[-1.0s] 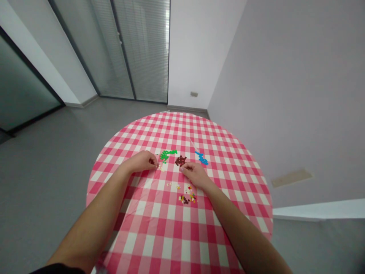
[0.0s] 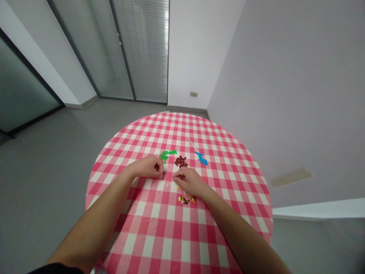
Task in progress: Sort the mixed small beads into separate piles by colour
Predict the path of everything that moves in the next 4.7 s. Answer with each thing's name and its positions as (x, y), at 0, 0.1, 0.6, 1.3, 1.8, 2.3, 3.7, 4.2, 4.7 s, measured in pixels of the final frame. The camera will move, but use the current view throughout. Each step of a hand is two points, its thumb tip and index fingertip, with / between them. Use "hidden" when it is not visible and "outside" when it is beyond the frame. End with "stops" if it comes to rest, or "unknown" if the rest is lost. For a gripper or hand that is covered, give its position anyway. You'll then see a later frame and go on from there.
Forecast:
small cream bead: (167, 184) (167, 184) (168, 184) (159, 158) (156, 167) (158, 166) hidden hidden hidden
small cream bead: (170, 183) (170, 183) hidden hidden hidden (170, 184) (180, 167) (176, 167) (156, 165)
left hand: (160, 176)/(159, 177) (163, 183)/(164, 183) (165, 185)/(168, 188) (159, 158)/(157, 159) (154, 169)/(156, 169) (156, 168)/(158, 167) (179, 168)/(180, 169) (175, 166)/(177, 169) (154, 166)/(155, 167)
right hand: (176, 178)/(175, 183) (176, 176)/(175, 181) (180, 172)/(177, 174) (182, 171)/(179, 173) (180, 175)/(179, 179) (172, 185)/(171, 188) (179, 167)/(178, 171) (179, 169)/(174, 167) unknown

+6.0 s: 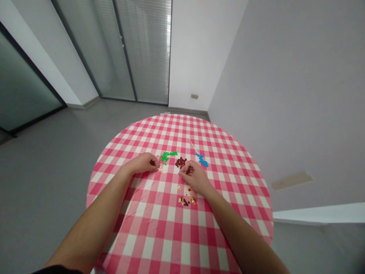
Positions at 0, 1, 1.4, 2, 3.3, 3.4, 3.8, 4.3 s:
small pale yellow bead: (180, 173) (181, 169) (166, 160) (157, 168) hidden hidden hidden hidden
small cream bead: (178, 190) (178, 190) (178, 190) (177, 189) (179, 171) (179, 171) (179, 172) (158, 162)
left hand: (157, 169)/(158, 171) (182, 170)/(181, 171) (165, 161)/(165, 163) (156, 170)/(156, 171) (177, 171)/(180, 172) (178, 172)/(181, 173) (178, 172)/(182, 174) (158, 163)/(159, 166)
right hand: (180, 173)/(185, 172) (182, 168)/(191, 169) (182, 175)/(181, 174) (180, 188)/(178, 192) (180, 173)/(188, 171) (180, 173)/(189, 172) (180, 173)/(188, 172) (178, 173)/(184, 172)

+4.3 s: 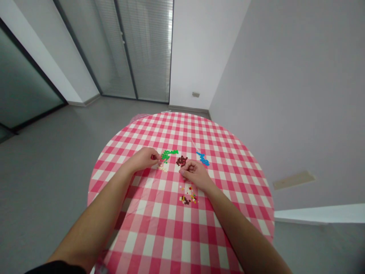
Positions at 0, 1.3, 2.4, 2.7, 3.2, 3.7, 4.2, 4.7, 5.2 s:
small cream bead: hidden (192, 175) (182, 170) (179, 167) (156, 165) (160, 167) hidden hidden hidden
small cream bead: hidden hidden hidden hidden hidden (191, 178) (191, 173) (190, 168) (184, 170)
left hand: (159, 162)/(159, 165) (158, 168)/(159, 170) (183, 171)/(184, 171) (177, 167)/(179, 169) (155, 166)/(156, 166) (157, 168)/(160, 169) (154, 166)/(162, 166) (157, 166)/(164, 168) (180, 168)/(182, 169)
right hand: (179, 172)/(185, 171) (196, 176)/(192, 177) (182, 171)/(183, 171) (184, 169)/(183, 171) (193, 179)/(192, 181) (194, 178)/(195, 183) (194, 174)/(193, 177) (192, 170)/(189, 171) (184, 171)/(186, 164)

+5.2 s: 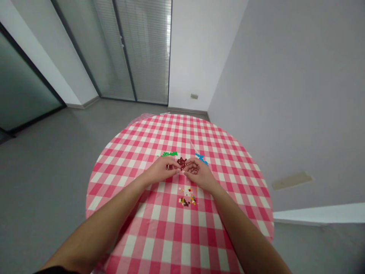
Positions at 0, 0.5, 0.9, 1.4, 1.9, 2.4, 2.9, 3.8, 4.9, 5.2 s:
small cream bead: (183, 172) (180, 173) (156, 173) (158, 171) hidden hidden hidden hidden hidden hidden
small cream bead: hidden hidden (195, 176) (189, 171) (184, 167) (180, 169) (180, 170) (165, 177) hidden hidden
small cream bead: hidden hidden hidden hidden hidden hidden hidden (193, 181) (184, 173) (183, 172)
left hand: (179, 170)/(181, 170) (178, 172)/(178, 176) (154, 174)/(152, 177) (154, 173)/(154, 175) (174, 169)/(175, 171) (180, 170)/(181, 171) (177, 170)/(180, 172) (160, 178)/(161, 181) (182, 172)/(182, 174) (182, 172)/(183, 174)
right hand: (184, 173)/(185, 165) (182, 173)/(184, 167) (196, 174)/(195, 178) (189, 171)/(192, 177) (183, 167)/(184, 171) (180, 169)/(181, 173) (180, 169)/(179, 175) (195, 181)/(194, 183) (183, 173)/(191, 169) (183, 175)/(190, 169)

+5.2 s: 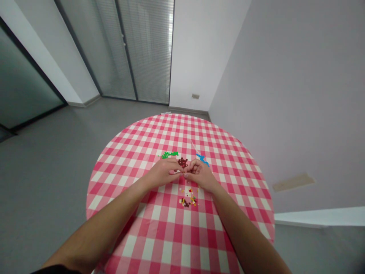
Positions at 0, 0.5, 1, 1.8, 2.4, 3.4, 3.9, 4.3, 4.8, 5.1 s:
small cream bead: (183, 173) (182, 174) (170, 180) hidden hidden hidden hidden hidden hidden hidden
small cream bead: hidden hidden (199, 187) (194, 175) (180, 173) (156, 168) (154, 169) hidden hidden hidden
small pale yellow bead: hidden hidden hidden (180, 201) (180, 201) (180, 201) (174, 180) (173, 180) (171, 179) (166, 177)
left hand: (183, 172)/(184, 174) (181, 174)/(183, 177) (166, 179)/(166, 182) (167, 180)/(169, 180) (180, 173)/(184, 174) (157, 169)/(157, 169) (153, 171)/(154, 170) (152, 170)/(152, 169) (154, 170)/(153, 171) (156, 171)/(157, 173)
right hand: (183, 175)/(190, 170) (183, 172)/(190, 171) (202, 187)/(201, 185) (194, 175)/(194, 175) (181, 175)/(186, 173) (184, 201)/(182, 205) (176, 181)/(175, 184) (176, 181)/(176, 183) (174, 181)/(174, 185) (171, 181)/(167, 180)

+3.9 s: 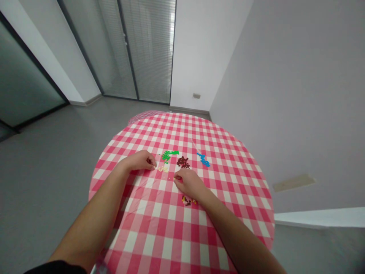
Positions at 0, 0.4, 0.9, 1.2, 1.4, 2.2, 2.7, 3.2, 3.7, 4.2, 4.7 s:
small pale yellow bead: (175, 179) (173, 179) (171, 178) (166, 175) (166, 174) hidden hidden hidden hidden hidden hidden
small cream bead: hidden hidden hidden hidden hidden (191, 191) (191, 191) (190, 190) (190, 188) (186, 171) (182, 169)
left hand: (154, 169)/(154, 169) (153, 169)/(153, 168) (154, 168)/(154, 169) (157, 169)/(158, 171) (158, 169)/(160, 171) (182, 185)/(186, 188) (179, 185)/(183, 188) (180, 189)/(183, 193) (180, 181)/(183, 185) (186, 171)/(187, 173) (179, 170)/(181, 173)
right hand: (176, 180)/(175, 183) (177, 179)/(176, 182) (175, 179)/(175, 184) (172, 180)/(168, 178) (177, 173)/(172, 171) (194, 182)/(189, 184) (194, 184)/(188, 186) (194, 188)/(191, 192) (194, 184)/(192, 187) (188, 171)/(195, 168) (186, 177)/(189, 176)

